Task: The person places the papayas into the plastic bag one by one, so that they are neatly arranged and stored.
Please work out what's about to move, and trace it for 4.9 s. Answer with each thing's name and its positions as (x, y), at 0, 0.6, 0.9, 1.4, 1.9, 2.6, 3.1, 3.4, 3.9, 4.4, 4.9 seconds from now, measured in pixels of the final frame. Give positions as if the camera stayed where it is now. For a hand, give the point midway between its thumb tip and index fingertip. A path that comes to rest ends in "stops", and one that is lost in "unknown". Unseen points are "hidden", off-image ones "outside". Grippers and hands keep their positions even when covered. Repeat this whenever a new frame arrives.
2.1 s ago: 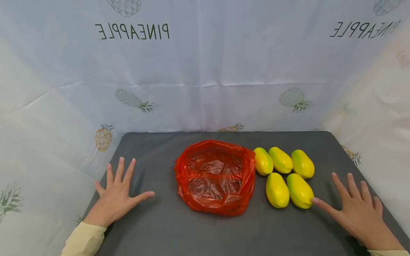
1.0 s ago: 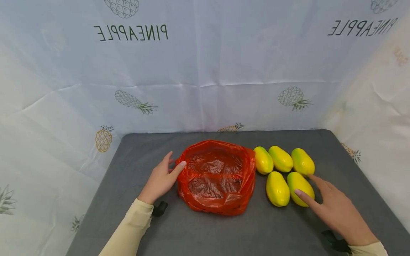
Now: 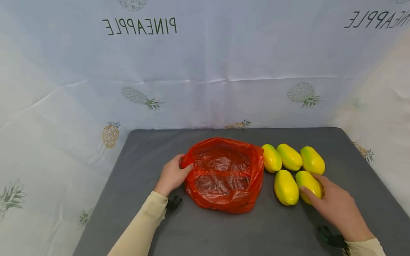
yellow-green papaya: (309, 187) (310, 177) (293, 164) (244, 157) (211, 171) (205, 183) (205, 186) (205, 186) stops
right hand: (311, 182) (313, 173) (293, 161) (241, 154) (208, 170) (202, 183) (202, 188) (202, 188) (202, 187) (209, 178) (255, 168)

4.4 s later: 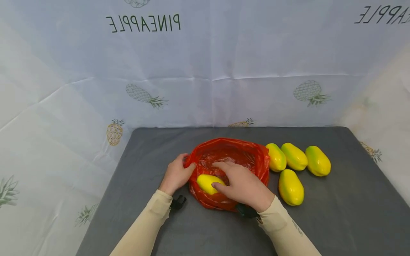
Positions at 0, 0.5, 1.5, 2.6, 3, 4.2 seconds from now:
yellow-green papaya: (291, 187) (290, 187) (290, 187) (296, 182) (277, 163) (213, 158)
right hand: (213, 177) (260, 167) (288, 180) (292, 176) (272, 159) (209, 157)

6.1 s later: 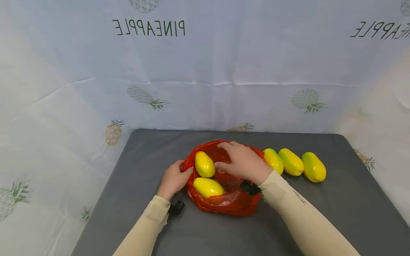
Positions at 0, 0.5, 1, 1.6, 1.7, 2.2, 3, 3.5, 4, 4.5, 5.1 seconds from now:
yellow-green papaya: (314, 167) (314, 167) (314, 167) (313, 166) (313, 166) (313, 167) (316, 167) (321, 166) (320, 163) (310, 160) (278, 153)
right hand: (217, 158) (281, 150) (312, 152) (319, 157) (319, 158) (317, 159) (319, 159) (325, 158) (325, 156) (313, 153) (277, 146)

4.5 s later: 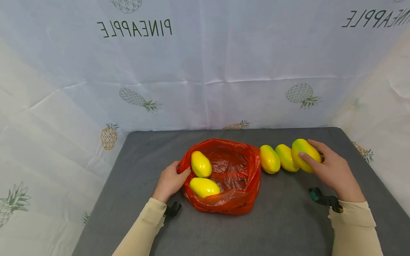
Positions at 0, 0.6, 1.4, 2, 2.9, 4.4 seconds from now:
yellow-green papaya: (306, 155) (273, 150) (235, 148) (217, 156) (213, 154) (218, 156)
right hand: (309, 148) (271, 142) (232, 144) (213, 152) (211, 151) (279, 143)

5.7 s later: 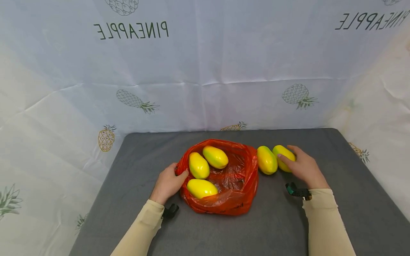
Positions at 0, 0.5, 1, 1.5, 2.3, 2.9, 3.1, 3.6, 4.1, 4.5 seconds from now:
yellow-green papaya: (284, 158) (284, 158) (285, 158) (287, 158) (292, 153) (286, 151) (280, 150) (261, 154) (247, 159) (232, 169)
right hand: (287, 151) (286, 152) (287, 152) (289, 152) (294, 146) (286, 145) (281, 145) (259, 150) (244, 157) (228, 166)

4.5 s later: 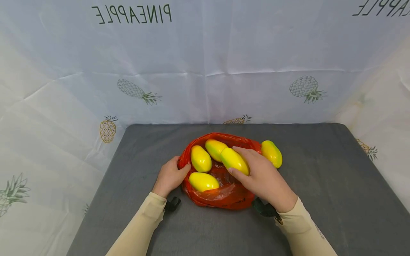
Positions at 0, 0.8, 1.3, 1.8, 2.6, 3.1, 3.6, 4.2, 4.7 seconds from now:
yellow-green papaya: (235, 163) (225, 171) (223, 173) (223, 174) stops
right hand: (232, 160) (221, 170) (220, 172) (220, 173) (236, 157) (266, 142) (269, 145) stops

